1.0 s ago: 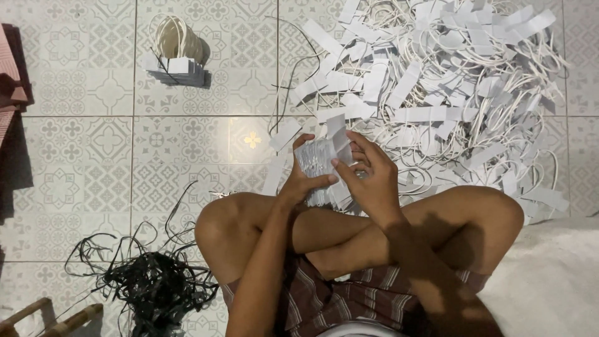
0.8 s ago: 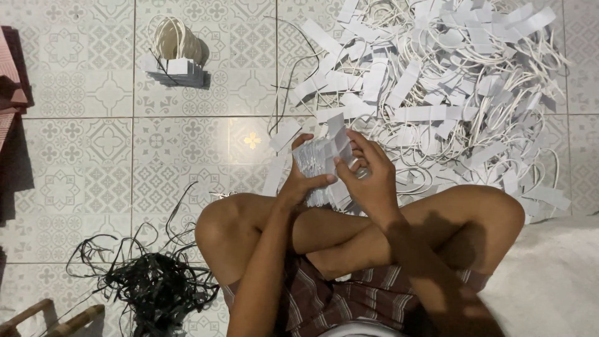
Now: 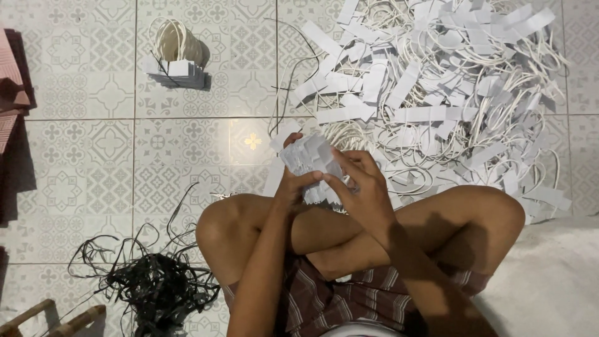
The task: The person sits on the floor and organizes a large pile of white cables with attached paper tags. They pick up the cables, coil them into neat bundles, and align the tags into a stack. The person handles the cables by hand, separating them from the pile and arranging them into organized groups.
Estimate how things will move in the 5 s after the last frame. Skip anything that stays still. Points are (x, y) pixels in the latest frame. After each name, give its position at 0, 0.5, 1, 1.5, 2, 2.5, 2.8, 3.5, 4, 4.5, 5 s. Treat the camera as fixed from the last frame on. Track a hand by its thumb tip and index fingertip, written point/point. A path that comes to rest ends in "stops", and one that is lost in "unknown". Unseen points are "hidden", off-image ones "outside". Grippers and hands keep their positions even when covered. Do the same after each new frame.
bundle of white cords with paper tags: (323, 161) (321, 164) (328, 168) (329, 169) (326, 172) (332, 168) (351, 158) (343, 172) (353, 167) (354, 162) (364, 158)
left hand: (324, 172)/(300, 134) (320, 171)/(301, 136) (318, 178)/(301, 136) (322, 179)/(307, 140) (315, 181)/(302, 141) (321, 168)/(309, 133) (342, 168)/(316, 131) (329, 162)/(322, 131) (335, 156)/(335, 151) (325, 146)/(328, 139) (337, 159)/(337, 155)
right hand: (326, 178)/(333, 151) (313, 182)/(317, 160) (345, 163)/(369, 137) (358, 157)/(377, 128) (345, 167)/(336, 164) (356, 163)/(353, 172) (341, 174)/(370, 123) (339, 169)/(359, 129) (359, 155)/(379, 125) (360, 155)/(384, 124) (361, 152)/(388, 122)

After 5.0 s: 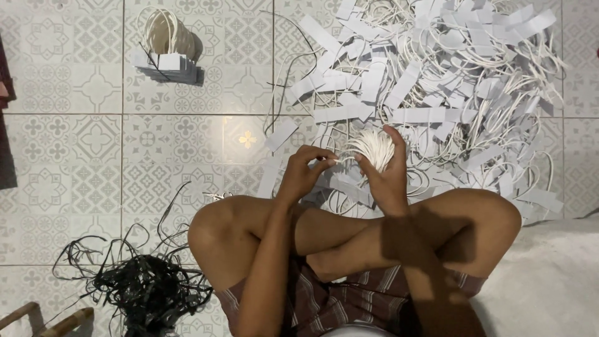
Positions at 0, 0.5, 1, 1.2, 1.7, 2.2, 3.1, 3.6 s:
bundle of white cords with paper tags: (363, 161) (366, 159) (359, 161) (351, 163) (363, 159) (359, 163) (371, 156) (357, 161)
left hand: (335, 161)/(335, 157) (337, 160)/(336, 157) (334, 155)/(333, 152) (324, 153)/(325, 151) (328, 147)/(333, 170) (331, 154)/(330, 149) (342, 167)/(341, 150) (326, 150)/(325, 143)
right hand: (361, 155)/(389, 124) (362, 150)/(390, 122) (354, 157)/(377, 129) (345, 158)/(367, 126) (357, 152)/(383, 126) (356, 156)/(378, 129) (367, 147)/(391, 123) (358, 153)/(377, 129)

